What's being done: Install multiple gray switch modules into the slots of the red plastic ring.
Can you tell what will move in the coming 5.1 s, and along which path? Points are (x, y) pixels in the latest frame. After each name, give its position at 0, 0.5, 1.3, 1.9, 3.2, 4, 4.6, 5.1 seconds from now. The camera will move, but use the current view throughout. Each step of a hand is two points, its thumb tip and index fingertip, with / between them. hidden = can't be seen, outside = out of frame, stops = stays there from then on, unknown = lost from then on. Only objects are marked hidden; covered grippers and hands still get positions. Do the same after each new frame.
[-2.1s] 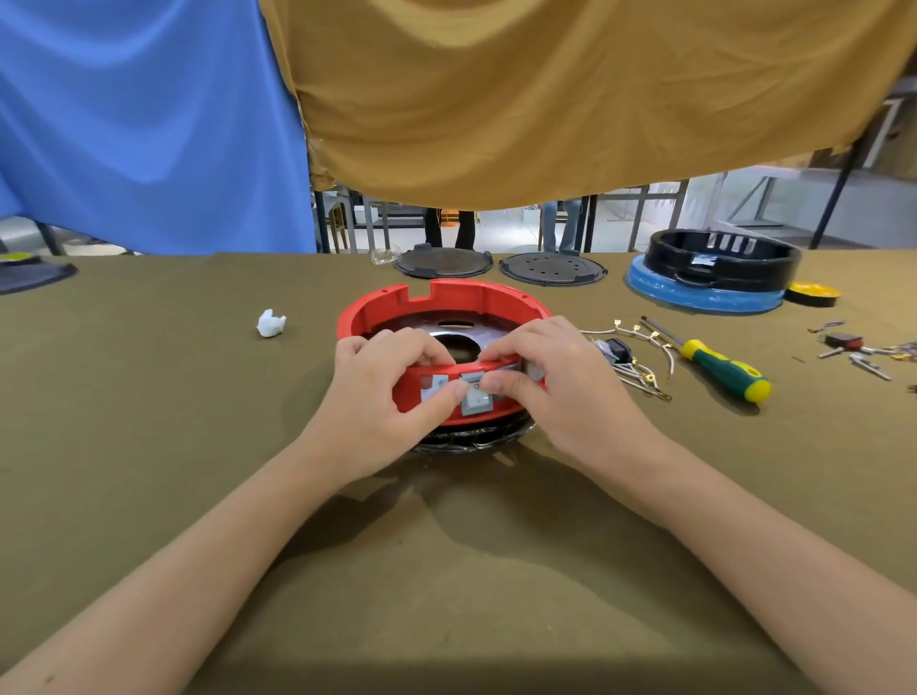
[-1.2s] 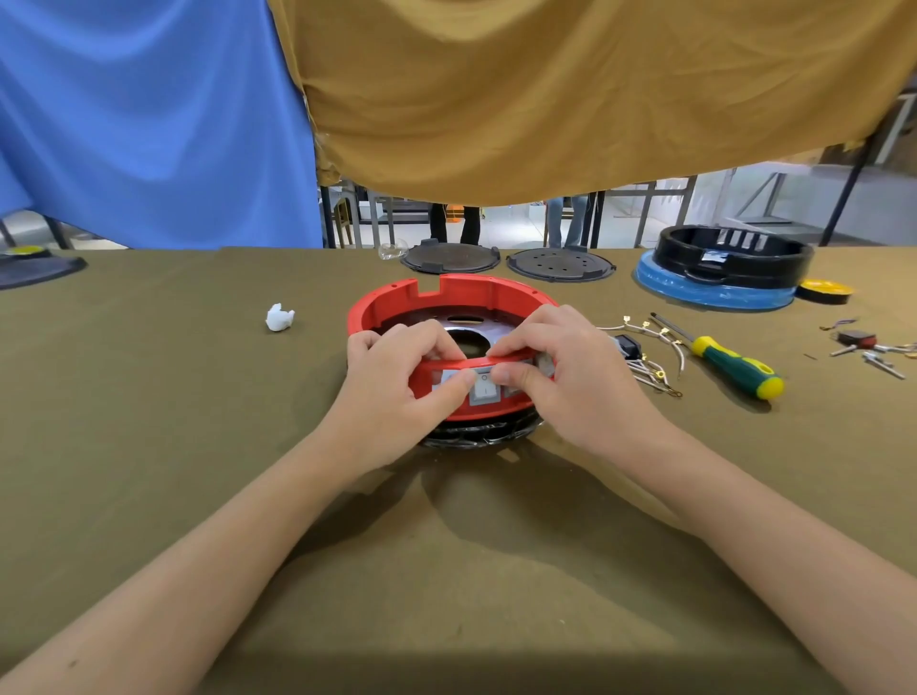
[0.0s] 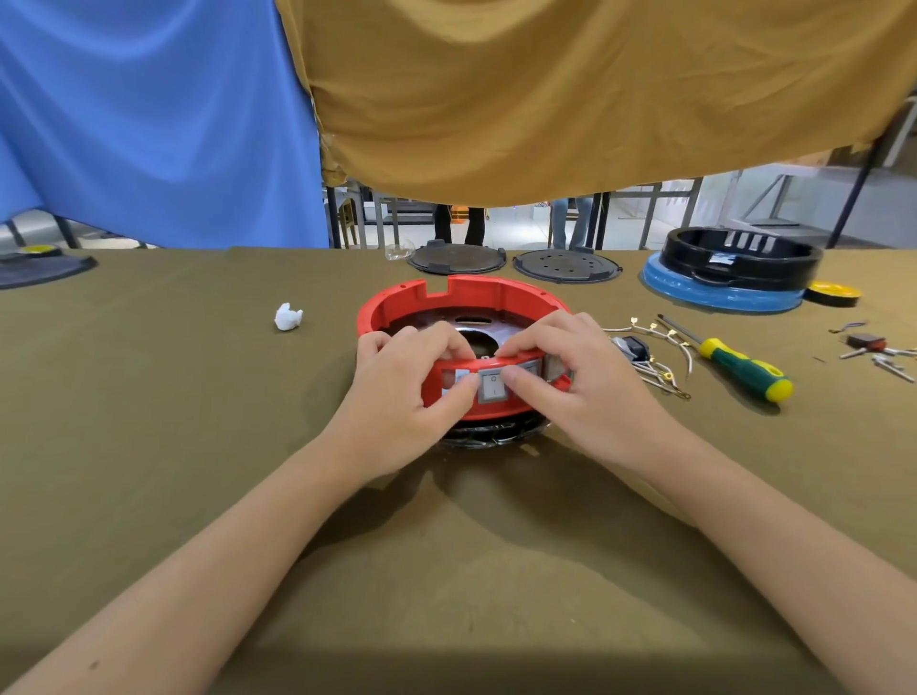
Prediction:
red plastic ring with black base: (466, 355) (469, 356) (471, 356) (470, 354) (440, 347) (434, 350) (380, 340) (378, 340)
gray switch module: (491, 384) (492, 383) (496, 382) (496, 382) (478, 371) hidden hidden (438, 351)
gray switch module: (622, 348) (622, 348) (617, 353) (614, 356) (571, 328) (485, 354) (436, 339) (443, 362)
left hand: (476, 376)/(471, 369) (486, 370)/(473, 372) (488, 376)/(473, 367) (480, 381)/(470, 361) (449, 367)/(430, 351) (410, 356)/(399, 360) (377, 345)/(366, 348) (381, 344)/(382, 339)
right hand: (505, 363)/(496, 352) (497, 368)/(496, 349) (616, 323)/(601, 300) (608, 356)/(613, 329) (551, 338)/(565, 307) (466, 376)/(481, 327) (436, 347)/(435, 321) (468, 319)/(420, 377)

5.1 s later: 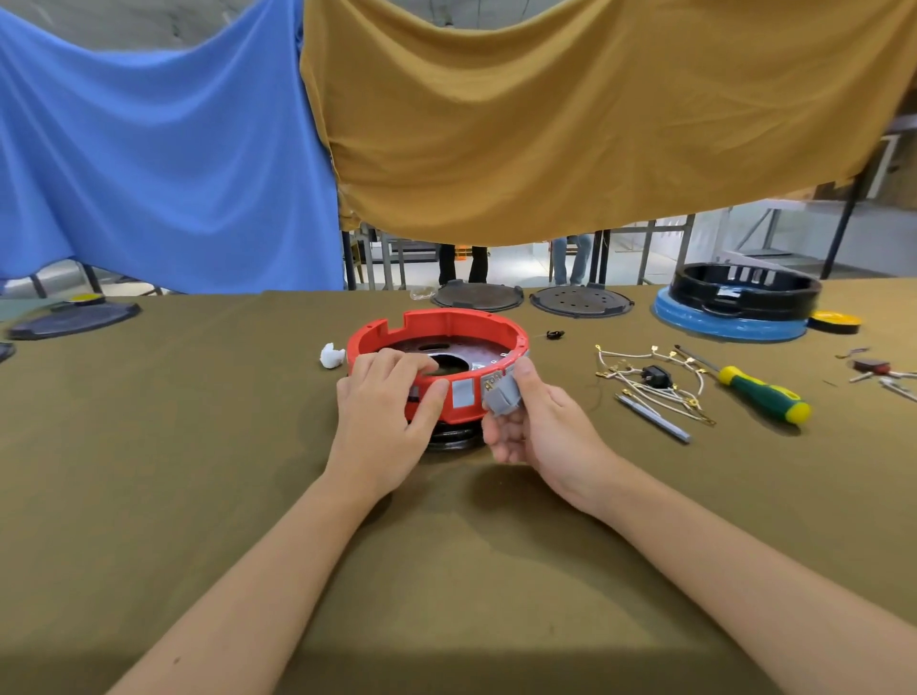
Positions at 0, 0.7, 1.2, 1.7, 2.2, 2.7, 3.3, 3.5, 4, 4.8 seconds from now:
red plastic ring with black base: (437, 375) (435, 372) (435, 372) (435, 372) (440, 376) (437, 378) (442, 381) (445, 381) (452, 384) (458, 383)
gray switch module: (490, 384) hidden hidden hidden hidden hidden hidden hidden hidden (505, 399)
gray switch module: (502, 394) (479, 378) (483, 388) (471, 389) (484, 391) (480, 400) (474, 405) (474, 405) (475, 408) (477, 413)
left hand: (440, 379)/(436, 374) (484, 395)/(475, 370) (472, 399)/(472, 380) (469, 406)/(465, 379) (431, 389)/(432, 370) (457, 392)/(451, 372) (466, 395)/(455, 384) (464, 396)/(457, 382) (464, 402)/(457, 384) (463, 405)/(460, 389)
right hand: (517, 356)/(476, 408) (493, 391)/(486, 370) (497, 393)/(483, 377) (480, 410)/(487, 386) (491, 394)/(481, 404) (488, 403)/(485, 390) (483, 404)/(489, 405) (482, 403)/(490, 403) (486, 400)/(489, 405) (486, 394)/(482, 376)

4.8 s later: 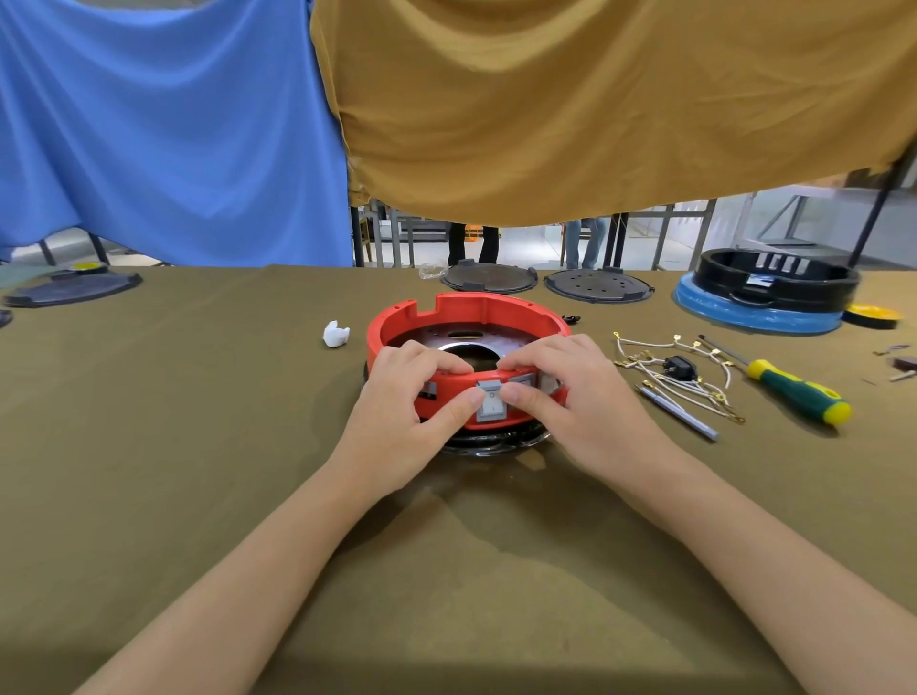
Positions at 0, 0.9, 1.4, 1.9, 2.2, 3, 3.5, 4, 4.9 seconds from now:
gray switch module: (523, 383) (523, 383) (523, 383) (523, 383) (523, 383) (479, 399) (466, 403) stops
gray switch module: (490, 401) (488, 395) (488, 395) (487, 393) (486, 397) (514, 395) (502, 405) (508, 403) (501, 402)
left hand: (476, 392)/(472, 375) (468, 410)/(474, 376) (463, 408)/(471, 377) (484, 397)/(480, 374) (482, 385)/(476, 379) (438, 388)/(452, 369) (453, 389)/(460, 371) (433, 371)/(448, 354) (466, 392)/(465, 352)
right hand: (501, 381)/(496, 361) (507, 382)/(499, 357) (502, 403)/(503, 366) (489, 397)/(499, 368) (494, 388)/(498, 367) (506, 391)/(502, 360) (501, 388)/(504, 377) (471, 395)/(513, 378) (644, 338)/(646, 312)

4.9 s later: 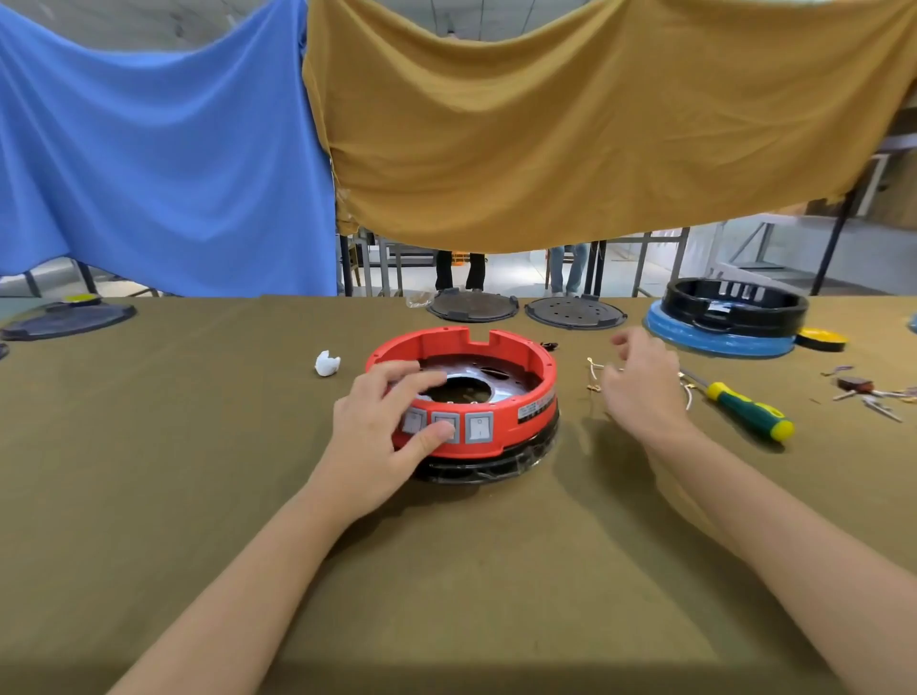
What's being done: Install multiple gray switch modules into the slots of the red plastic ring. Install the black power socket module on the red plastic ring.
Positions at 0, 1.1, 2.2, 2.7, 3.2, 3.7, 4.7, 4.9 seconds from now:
red plastic ring with black base: (463, 403) (466, 424) (479, 465) stops
gray switch module: (446, 426) (461, 463) hidden (489, 520) stops
gray switch module: (479, 427) (499, 461) hidden (533, 511) stops
black power socket module: hidden (587, 345) (476, 316) (473, 318) (468, 330) (477, 350) stops
left hand: (447, 419)/(446, 382) (400, 375)/(401, 349) (477, 330)/(477, 330) (468, 323)/(474, 307) (462, 336)/(463, 327) (464, 341)/(470, 341) (468, 346)/(474, 347) (463, 332)/(474, 334)
right hand: (610, 366)/(612, 341) (595, 324)/(573, 332) (481, 299)/(469, 329) (478, 325)/(480, 313) (482, 329)/(476, 325) (483, 344)/(488, 342) (484, 340)/(492, 348) (498, 312)/(490, 334)

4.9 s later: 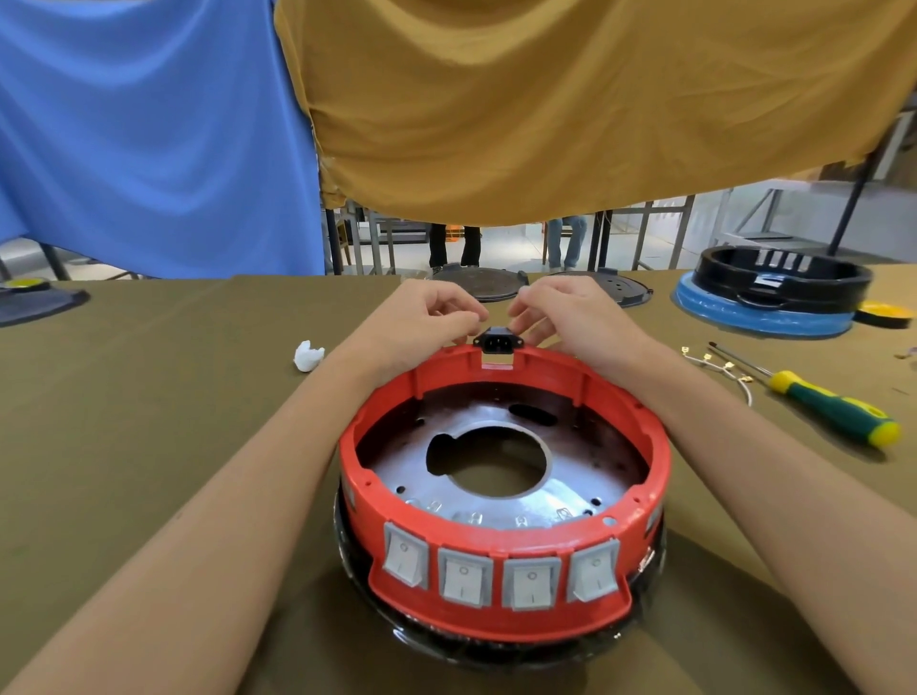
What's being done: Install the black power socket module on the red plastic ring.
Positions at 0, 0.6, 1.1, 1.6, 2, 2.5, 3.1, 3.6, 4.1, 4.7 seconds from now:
black power socket module: (497, 341) (498, 349) (495, 343) (515, 293) (502, 308) (504, 316) (500, 338) (497, 342) (496, 349) (498, 354)
left hand: (475, 316)/(490, 319) (489, 343)/(491, 344) (478, 364)/(482, 341) (483, 361)/(479, 342) (493, 307)/(488, 303) (484, 304)/(489, 310) (458, 321)/(489, 331) (486, 320)/(491, 337) (487, 325)/(492, 340) (488, 334)/(480, 352)
right hand: (520, 290)/(509, 318) (500, 333)/(483, 330) (485, 357)/(470, 343) (513, 292)/(491, 285) (507, 290)/(492, 301) (505, 294)/(491, 317) (494, 311)/(502, 340) (488, 311)/(495, 337) (485, 321)/(494, 345) (481, 330)/(492, 350)

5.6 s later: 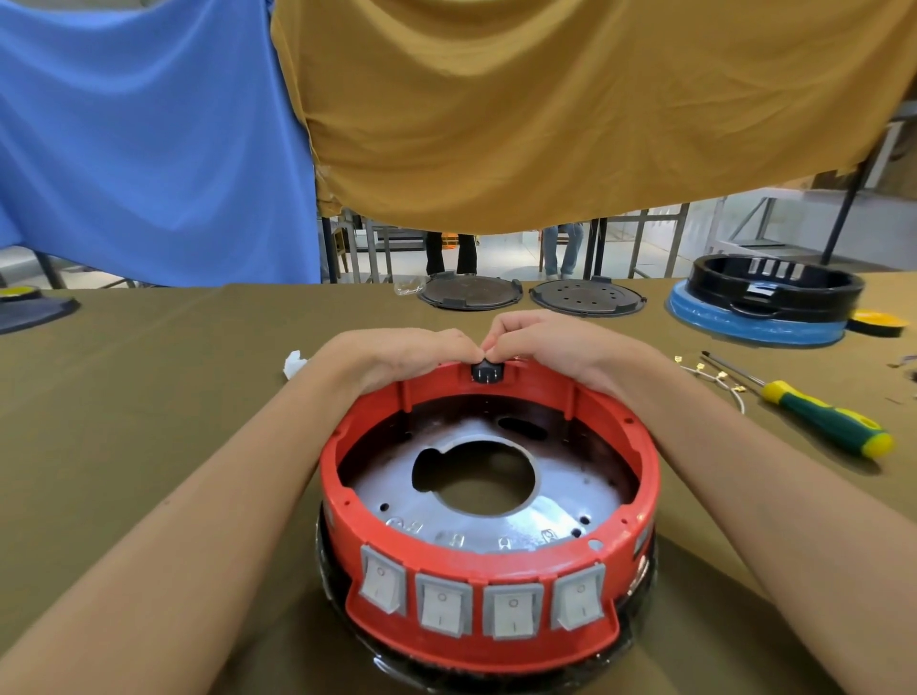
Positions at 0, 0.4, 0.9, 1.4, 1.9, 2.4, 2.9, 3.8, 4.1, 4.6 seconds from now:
red plastic ring with black base: (489, 510) (489, 510) (489, 510) (489, 510) (489, 510) (487, 507) (487, 504) (486, 269) (484, 297) (463, 402)
gray switch module: (512, 610) (512, 610) (512, 610) (512, 610) (512, 610) (512, 608) (518, 600) (493, 397) (467, 418) (436, 411)
gray switch module: (577, 598) (577, 598) (577, 598) (577, 598) (577, 598) (576, 596) (582, 588) (532, 396) (524, 418) (487, 417)
black power socket module: (487, 371) (487, 373) (487, 375) (487, 375) (486, 370) (482, 370) (483, 370) (418, 185) (515, 174) (494, 327)
left hand: (480, 350)/(481, 363) (483, 358)/(480, 364) (484, 369)/(489, 366) (481, 359)/(486, 366) (458, 365)/(460, 365) (409, 407)/(420, 403) (411, 403)/(410, 409) (388, 311)/(383, 255) (371, 280)/(379, 259) (373, 340)/(377, 364)
right hand: (486, 359)/(483, 359) (488, 359)/(476, 361) (487, 368)/(482, 362) (485, 366)/(488, 362) (500, 343)/(490, 356) (472, 366)/(484, 373) (472, 368)/(489, 373) (578, 310)/(640, 205) (579, 319)/(578, 308) (568, 344)/(557, 382)

